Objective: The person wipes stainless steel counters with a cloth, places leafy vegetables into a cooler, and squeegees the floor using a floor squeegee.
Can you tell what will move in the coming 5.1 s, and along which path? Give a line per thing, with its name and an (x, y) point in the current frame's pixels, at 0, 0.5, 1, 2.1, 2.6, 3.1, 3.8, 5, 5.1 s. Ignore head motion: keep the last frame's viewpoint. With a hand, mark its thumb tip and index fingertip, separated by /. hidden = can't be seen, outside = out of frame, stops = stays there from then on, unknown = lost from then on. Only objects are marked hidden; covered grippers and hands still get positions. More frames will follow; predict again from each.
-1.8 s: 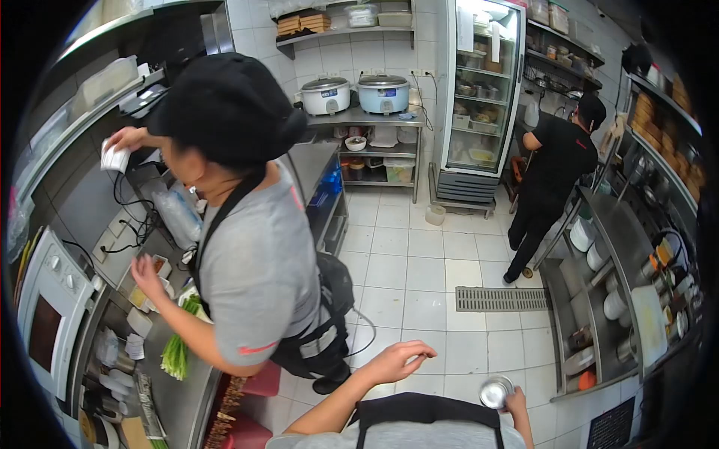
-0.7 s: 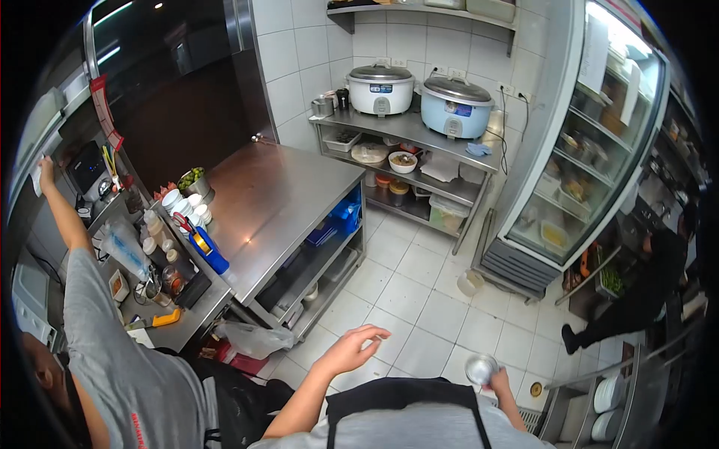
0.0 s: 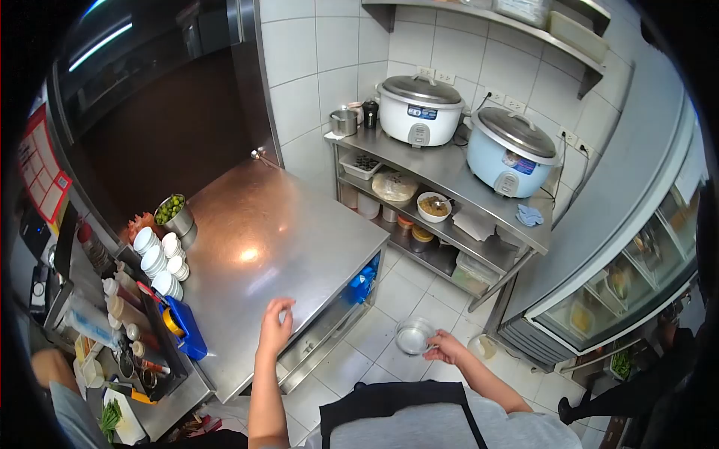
small metal cup: (415, 337) (387, 183) (342, 117) stops
blue cloth: (529, 216) (529, 216) (529, 216) (529, 214) (462, 174) (462, 147) (382, 141) (347, 239) (342, 249)
left hand: (289, 312)/(292, 304) (305, 249)/(283, 245) (305, 237)/(284, 235) (334, 269)/(325, 261) (332, 240)/(319, 237) (333, 234)/(321, 234) (335, 234)/(321, 232) outside outside
right hand: (428, 340)/(430, 336) (396, 172)/(395, 176) (351, 103)/(345, 109) (523, 212)/(529, 212) (452, 182)/(455, 175) (450, 145)/(458, 145) (373, 151)/(375, 142) (335, 196)/(337, 189) (329, 224)/(328, 211)

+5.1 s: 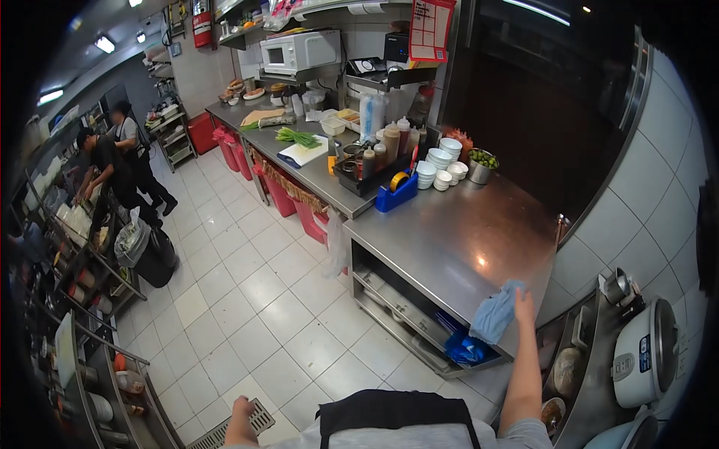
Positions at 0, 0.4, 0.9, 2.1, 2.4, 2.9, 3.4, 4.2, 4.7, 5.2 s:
blue cloth: (495, 312) (497, 291) (368, 235) (318, 268) (298, 272) (323, 253) (317, 267) (330, 276) (385, 217) (398, 219)
left hand: (251, 404)/(247, 400) (300, 415)/(295, 412) (295, 357)/(291, 357) (306, 251)/(317, 253) (292, 267)/(297, 272) (289, 239)/(288, 232) (304, 227)/(305, 216) (317, 243)/(327, 233) (274, 266)/(276, 256) (300, 391)/(297, 391)
right hand: (516, 290)/(528, 290) (491, 273)/(509, 274) (362, 240)/(361, 224) (321, 262)/(314, 265) (292, 272)/(291, 272) (344, 249)/(339, 243) (321, 242)/(322, 240) (319, 241)/(316, 222) (411, 219)/(413, 202) (366, 255)/(361, 248)

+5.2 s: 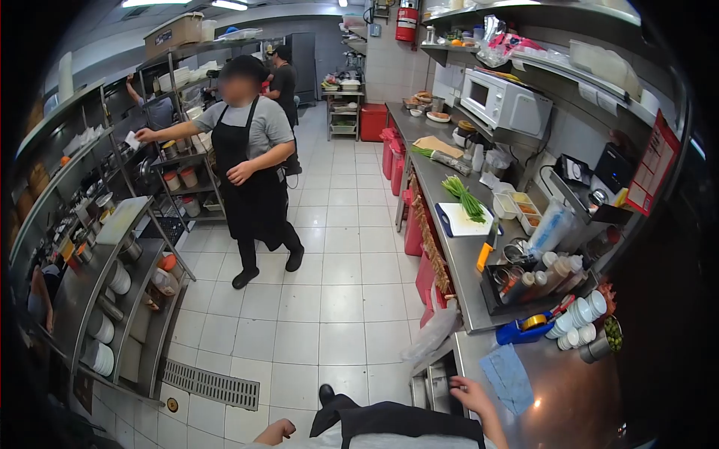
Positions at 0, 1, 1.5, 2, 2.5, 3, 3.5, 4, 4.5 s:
left hand: (296, 433)/(293, 431) (280, 291)/(281, 294) (293, 239)/(293, 242) (306, 170)/(307, 172) (309, 165)/(308, 168) (319, 125)/(319, 126) (324, 131)/(323, 134) (338, 107)/(338, 108) (349, 97)/(349, 96)
right hand: (453, 392)/(453, 379) (410, 301)/(412, 304) (349, 176)/(349, 179) (396, 198)/(400, 202) (362, 130)/(362, 131) (382, 152)/(383, 155) (370, 111)/(370, 112) (374, 114)/(374, 116) (382, 103)/(383, 105)

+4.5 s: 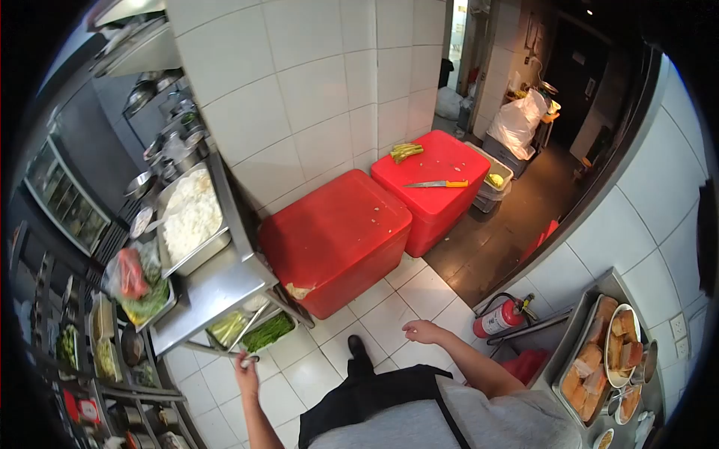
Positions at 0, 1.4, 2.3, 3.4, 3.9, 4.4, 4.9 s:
red cooler lid with a chipped corner: (334, 232) (325, 231) (313, 186) (296, 167) (294, 176) stops
knotted white plastic bag: hidden (257, 251) (257, 251) (257, 251) (258, 256) (253, 274) (269, 244)
left hand: (252, 361)/(244, 351) (323, 287)/(327, 282) (285, 188)/(292, 194) (286, 159)/(271, 169) (271, 262)/(248, 260) (248, 276)/(242, 280) (265, 253)/(261, 256)
right hand: (407, 334)/(405, 328) (383, 218)/(379, 234) (372, 153)/(368, 159) (310, 130)/(309, 128) stops

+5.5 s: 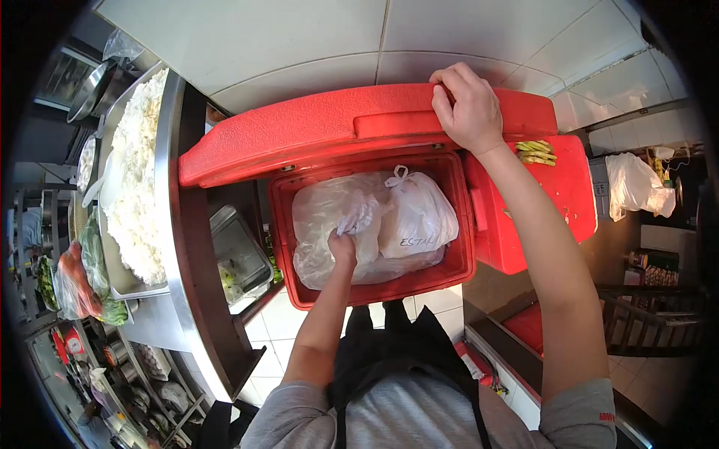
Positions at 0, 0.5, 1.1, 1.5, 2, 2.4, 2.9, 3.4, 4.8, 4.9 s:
red cooler lid with a chipped corner: (365, 127) (363, 128) (363, 138) (385, 213) (373, 219) stops
knotted white plastic bag: (359, 222) (343, 208) (349, 210) hidden hidden hidden hidden hidden hidden hidden
left hand: (344, 233)/(348, 224) (336, 206)/(338, 189) (354, 265)/(348, 253) (327, 279)/(354, 256) (338, 301)/(356, 287) (319, 313)/(322, 306) (325, 356)/(327, 352) (324, 324)/(325, 319) (261, 406)/(249, 400) (223, 418)/(209, 412)
right hand: (439, 87)/(440, 85) (439, 84)/(441, 81) (429, 106)/(437, 97) (433, 270)/(444, 242) (433, 319)/(429, 309) (448, 305)/(443, 296) (437, 294)/(435, 288) (436, 286)/(437, 284) (405, 316)/(400, 307) (397, 329)/(392, 319)

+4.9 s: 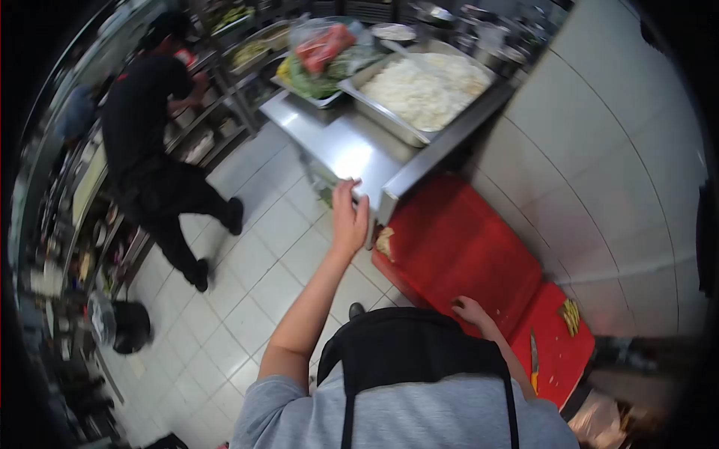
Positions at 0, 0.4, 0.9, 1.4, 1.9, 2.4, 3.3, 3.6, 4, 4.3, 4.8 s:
knife with a yellow handle: (534, 361) (534, 361) (534, 361) (534, 361) (534, 361) (536, 366) (515, 310) (504, 283) stops
bunch of green vegetable stalks: (570, 317) (570, 317) (570, 317) (570, 317) (570, 317) (571, 323) (487, 246) (474, 253) stops
bright red cooler lid with vegetable scraps: (553, 346) (553, 346) (553, 346) (553, 346) (553, 346) (553, 346) (553, 346) (553, 346) (553, 346) (553, 350) (574, 364)
left hand: (363, 198)/(357, 184) (405, 158)/(405, 153) (399, 165)/(398, 160) (436, 193)/(441, 173) (561, 347)/(583, 330) (566, 324)/(585, 317) (496, 258)/(485, 241) (486, 260)/(487, 230) (506, 358)/(495, 360) (513, 348)/(504, 355) (555, 353)/(548, 362)
right hand: (454, 307)/(454, 300) (496, 322)/(496, 321) (470, 357)/(471, 354) (461, 406)/(460, 406) (531, 389)/(543, 385) (533, 383)/(544, 379) (506, 339)/(513, 337) (515, 322)/(522, 319) (526, 398)/(520, 393) (538, 397)/(535, 387) (588, 387)/(583, 378)

